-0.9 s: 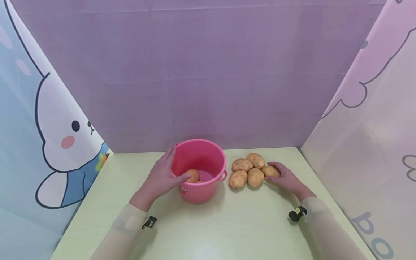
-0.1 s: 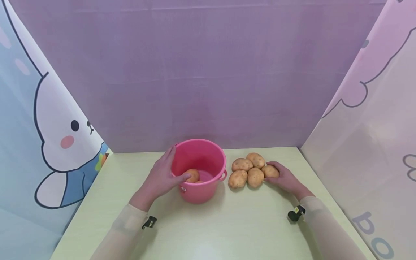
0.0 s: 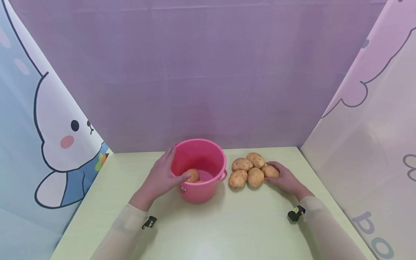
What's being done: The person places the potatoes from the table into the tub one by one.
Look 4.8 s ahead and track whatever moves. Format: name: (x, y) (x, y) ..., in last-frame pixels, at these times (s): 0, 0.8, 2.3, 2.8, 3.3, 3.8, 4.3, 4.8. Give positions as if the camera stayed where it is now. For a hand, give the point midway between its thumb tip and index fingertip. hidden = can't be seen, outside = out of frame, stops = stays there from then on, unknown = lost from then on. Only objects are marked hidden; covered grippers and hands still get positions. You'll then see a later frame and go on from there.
small tan potato: (270, 172) (270, 171) (273, 167) (271, 165) (269, 162) (266, 159) (260, 155) (254, 150)
right hand: (264, 171) (264, 171) (266, 167) (265, 163) (262, 161) (260, 158) (254, 155) (247, 150)

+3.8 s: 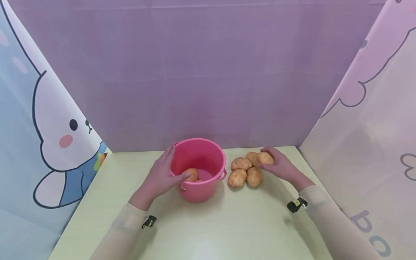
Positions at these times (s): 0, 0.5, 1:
small tan potato: (265, 158) (259, 154) (253, 150)
right hand: (259, 158) (254, 154) (246, 150)

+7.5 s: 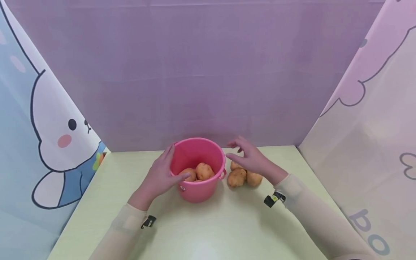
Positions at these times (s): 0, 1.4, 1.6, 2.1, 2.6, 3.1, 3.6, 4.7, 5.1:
right hand: (225, 152) (250, 165) (251, 165) (250, 170) (250, 174) (247, 171) stops

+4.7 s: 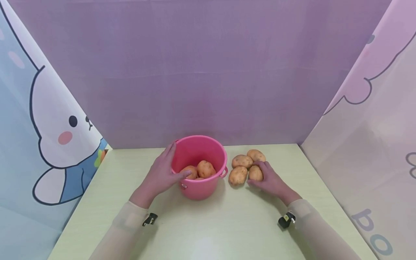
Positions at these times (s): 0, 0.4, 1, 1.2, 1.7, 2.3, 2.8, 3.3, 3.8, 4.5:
rounded tan potato: (256, 174) (256, 173) (256, 171) (255, 169) (254, 164) (253, 159) (250, 154) (247, 152) (240, 149) (228, 145)
right hand: (248, 169) (247, 170) (247, 166) (247, 167) (247, 164) (245, 158) (242, 155) (238, 153) (232, 150) (218, 147)

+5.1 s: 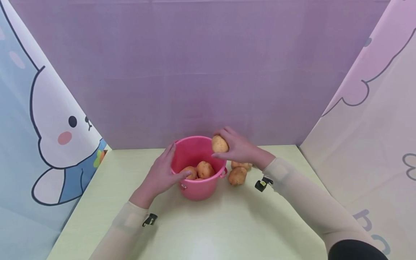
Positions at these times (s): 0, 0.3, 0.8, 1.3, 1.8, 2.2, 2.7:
rounded tan potato: (220, 144) (216, 145) (207, 148) (202, 150) (200, 150) (199, 152) (195, 162)
right hand: (211, 148) (207, 148) (199, 151) (195, 152) (191, 153) stops

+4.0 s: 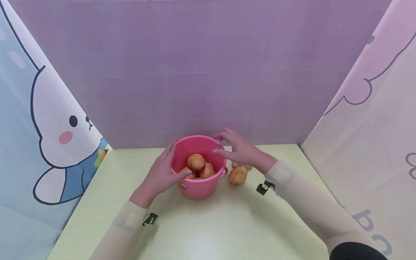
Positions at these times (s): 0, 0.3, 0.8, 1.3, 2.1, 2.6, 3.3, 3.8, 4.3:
right hand: (212, 147) (230, 147) (248, 151) (256, 156) (259, 159) (256, 157) (254, 156) stops

